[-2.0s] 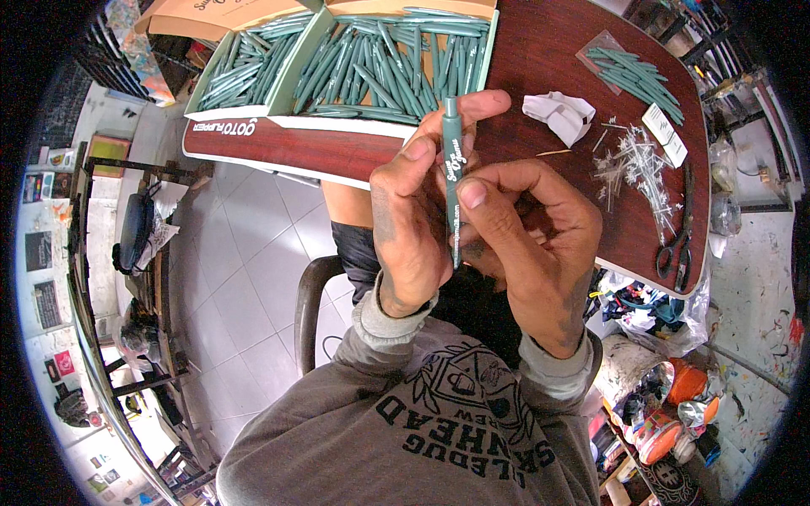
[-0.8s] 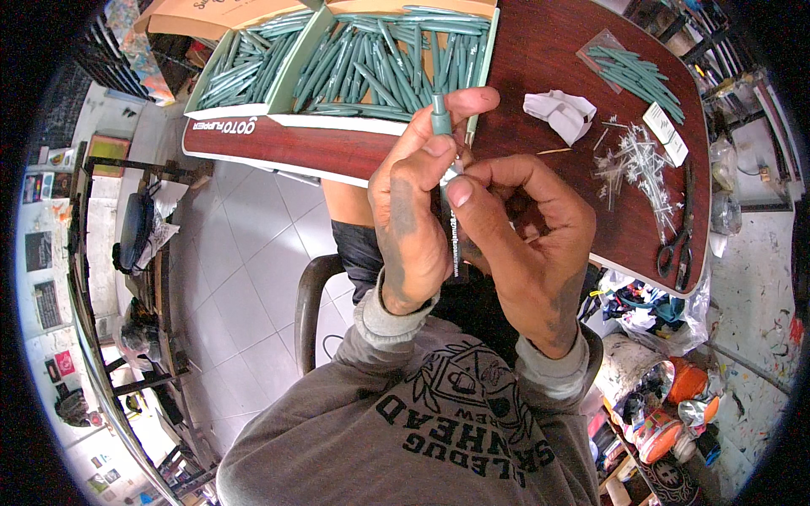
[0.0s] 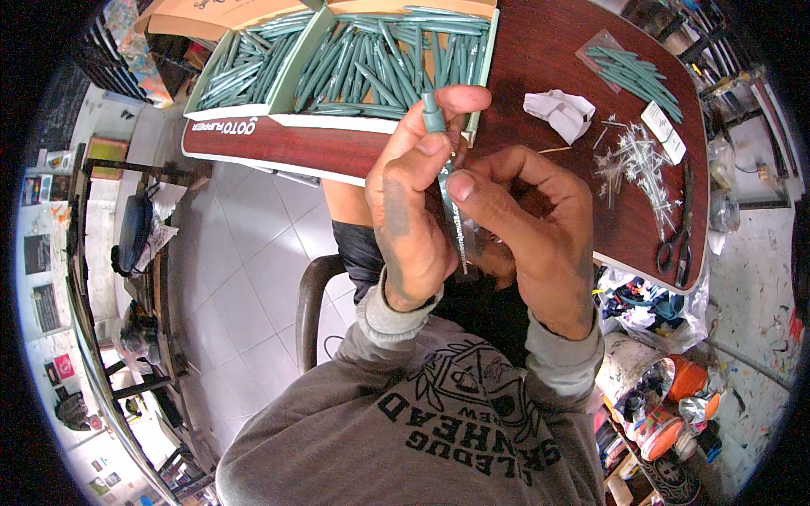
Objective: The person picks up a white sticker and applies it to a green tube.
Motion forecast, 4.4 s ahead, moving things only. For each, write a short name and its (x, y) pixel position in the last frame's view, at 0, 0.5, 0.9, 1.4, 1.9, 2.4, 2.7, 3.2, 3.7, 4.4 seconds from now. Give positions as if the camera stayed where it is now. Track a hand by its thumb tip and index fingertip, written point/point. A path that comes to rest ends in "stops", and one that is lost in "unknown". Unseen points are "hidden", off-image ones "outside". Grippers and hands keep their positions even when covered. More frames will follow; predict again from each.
green tube with white lettering: (447, 181) (447, 180) (451, 179) (460, 174) (475, 176) (483, 189) (490, 195) (493, 198) (480, 187) (478, 172)
clear sticker transfer film: (456, 215) (458, 217) (462, 215) (467, 212) (478, 194) (487, 206) (494, 205) (497, 207) (487, 194) (489, 187)
left hand: (419, 146)/(467, 98) (428, 146)/(471, 96) (432, 146)/(476, 101) (443, 141)/(486, 107) (422, 152)/(477, 86) (482, 181)/(483, 140) (470, 173)/(484, 152) (464, 192)/(484, 156) (474, 163)/(469, 141) (457, 144)/(454, 124)
right hand: (460, 179)/(469, 194) (458, 189)/(468, 194) (460, 186)/(472, 194) (467, 180)/(479, 180) (476, 183)/(481, 175) (483, 199)/(487, 185) (492, 209)/(497, 191) (498, 214)/(502, 197) (489, 209)/(497, 186) (492, 212)/(504, 178)

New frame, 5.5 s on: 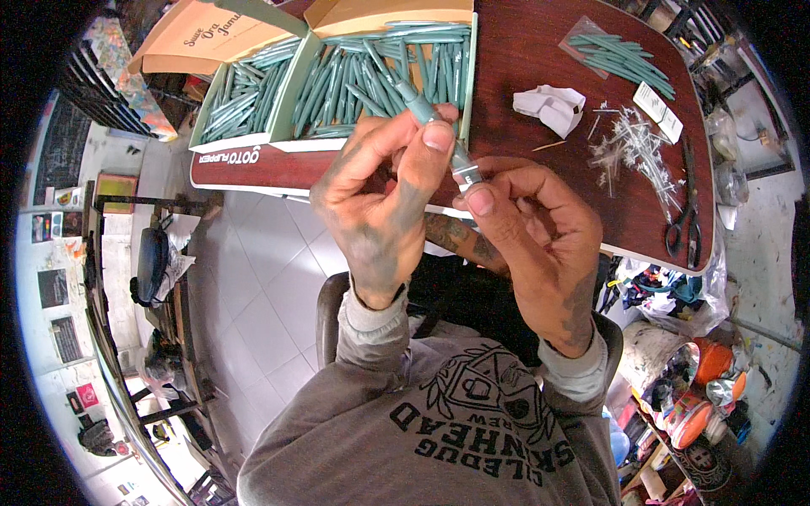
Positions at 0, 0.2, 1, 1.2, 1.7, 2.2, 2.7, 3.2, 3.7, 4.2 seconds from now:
green tube with white lettering: (452, 149) (452, 142) (464, 117) (472, 112) (483, 102) (477, 98) (476, 97) (468, 95) stops
clear sticker transfer film: (466, 172) (467, 170) (479, 160) (486, 154) (497, 146) (492, 134) (491, 132) (483, 131) stops
left hand: (435, 137)/(427, 109) (430, 123)/(428, 102) (449, 105)/(440, 83) (450, 100)/(443, 79) (498, 132)/(488, 115) (474, 114)/(473, 106) (470, 103)/(476, 98) (465, 94)/(471, 88) (459, 94)/(458, 77) (463, 96)/(468, 84)
right hand: (477, 202)/(480, 195) (477, 202)/(483, 196) (488, 193)/(488, 187) (497, 189)/(493, 182) (509, 173)/(506, 161) (501, 163)/(507, 142) (497, 160)/(495, 143) (490, 163)/(489, 154) (484, 168)/(483, 158) (486, 169)/(486, 156)

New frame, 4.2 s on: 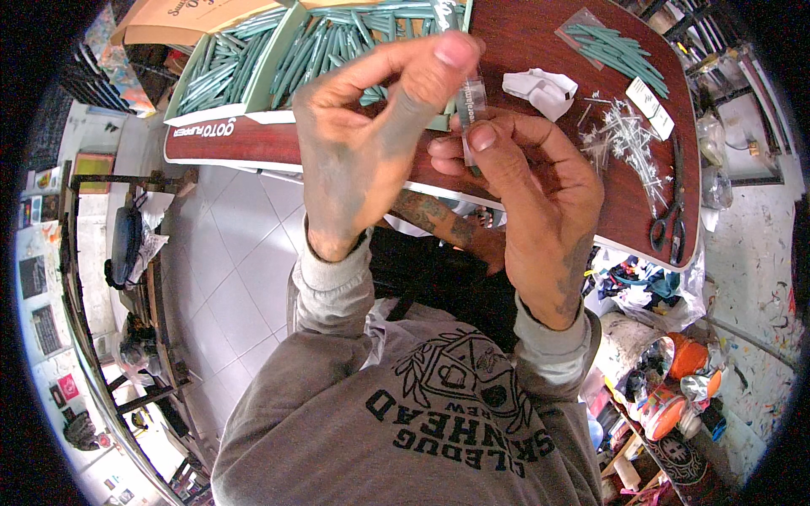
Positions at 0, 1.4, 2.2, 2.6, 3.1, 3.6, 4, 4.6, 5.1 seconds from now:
green tube with white lettering: (457, 61) (458, 63) (446, 57) (451, 54) (445, 55) (449, 51) (448, 47) (446, 49) (454, 48)
clear sticker transfer film: (472, 99) (470, 108) (464, 103) (468, 103) (463, 103) (467, 105) (467, 104) (457, 110) (460, 111)
left hand: (460, 61)/(464, 52) (464, 78)/(469, 59) (455, 59)/(456, 47) (457, 52)/(461, 46) (456, 54)/(460, 48) (461, 77)/(472, 69) (467, 72)/(473, 65) (460, 68)/(468, 57) (465, 67)/(474, 56)
right hand: (477, 143)/(477, 130) (470, 130)/(484, 126) (461, 131)/(467, 137) (465, 133)/(466, 140) (468, 130)/(466, 137) (470, 123)/(483, 110) (468, 123)/(484, 103) (464, 125)/(464, 111) (461, 132)/(463, 115)

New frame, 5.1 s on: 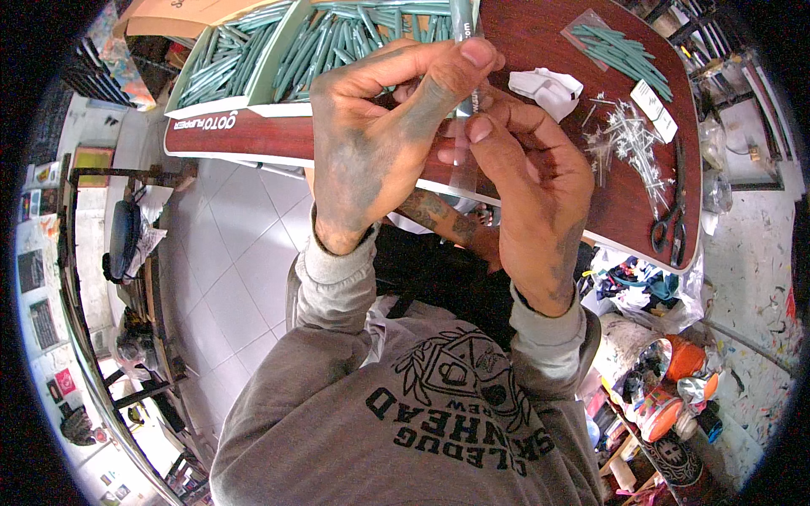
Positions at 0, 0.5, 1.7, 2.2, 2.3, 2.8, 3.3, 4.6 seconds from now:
green tube with white lettering: (464, 43) (458, 42) (467, 36) (465, 30) (463, 29) (466, 26) (469, 25) (545, 48)
clear sticker transfer film: (470, 106) (470, 106) (479, 105) (480, 100) (481, 97) (483, 93) (486, 91) (547, 57)
left hand: (476, 62)/(485, 52) (471, 64)/(481, 52) (483, 84)/(479, 59) (480, 77)/(476, 50) (478, 75)/(474, 47) (483, 70)/(480, 42) (484, 58)/(490, 45) (535, 117)/(527, 113)
right hand: (469, 128)/(471, 110) (466, 128)/(473, 118) (475, 125)/(491, 120) (477, 113)/(496, 92) (472, 117)/(491, 99) (479, 116)/(482, 112) (488, 119)/(484, 128) outside/(549, 10)

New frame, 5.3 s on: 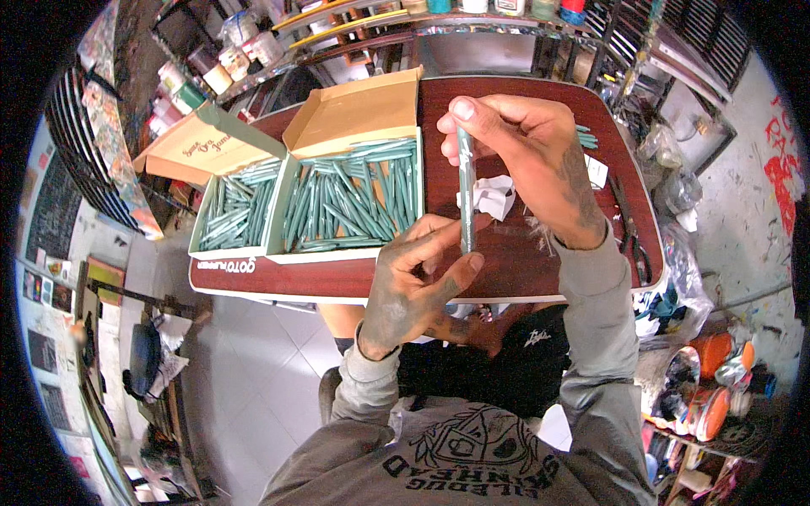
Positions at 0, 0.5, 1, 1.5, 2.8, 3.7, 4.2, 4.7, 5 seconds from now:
green tube with white lettering: (466, 185) (493, 197) (540, 175) (549, 172) (574, 206) (545, 230) (546, 239) (532, 240) (529, 249)
clear sticker transfer film: (467, 187) (494, 197) (541, 180) (549, 175) (575, 211) (546, 234) (547, 242) (534, 242) (531, 251)
left hand: (477, 264)/(477, 226) (493, 280)/(503, 235) (512, 260)/(513, 264) (527, 272)/(526, 282) (544, 296)/(531, 298) (523, 314)/(522, 321) (511, 306)/(504, 293) (512, 308)/(506, 305) (506, 311)/(500, 304)
right hand: (463, 107)/(450, 137) (512, 109)/(484, 138) (596, 108)/(545, 105) (558, 213)/(541, 148) (555, 263)/(554, 218) (572, 245)/(568, 200) (540, 265)/(535, 243) (561, 246)/(561, 210) (554, 246)/(557, 220)

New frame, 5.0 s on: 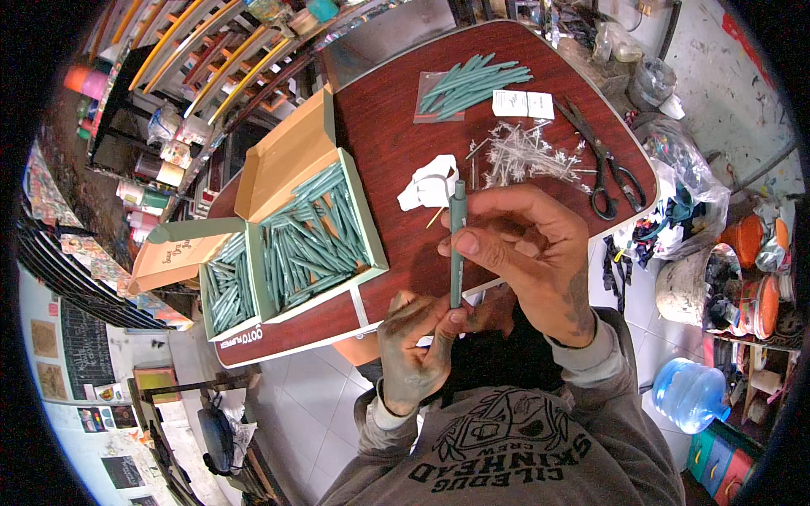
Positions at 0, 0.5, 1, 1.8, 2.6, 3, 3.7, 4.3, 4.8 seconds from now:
green tube with white lettering: (457, 247) (454, 252) (456, 254) (397, 234) (282, 235) hidden hidden hidden hidden
clear sticker transfer film: (459, 248) (457, 252) (456, 251) (398, 264) (376, 338) hidden hidden hidden hidden
left hand: (466, 313)/(461, 305) (465, 319)/(463, 314) (460, 330)/(464, 334) (405, 311)/(430, 314) (310, 263)/(327, 253) (300, 266)/(307, 254) (267, 262)/(267, 246) (461, 202)/(460, 181) (461, 237)/(462, 214)
right hand: (464, 245)/(465, 208) (465, 244)/(470, 221) (467, 228)/(472, 212) (417, 272)/(403, 260) (408, 357)/(406, 350) (592, 268)/(601, 260) (745, 292)/(749, 282) (664, 183)/(659, 157) (473, 104)/(462, 96)

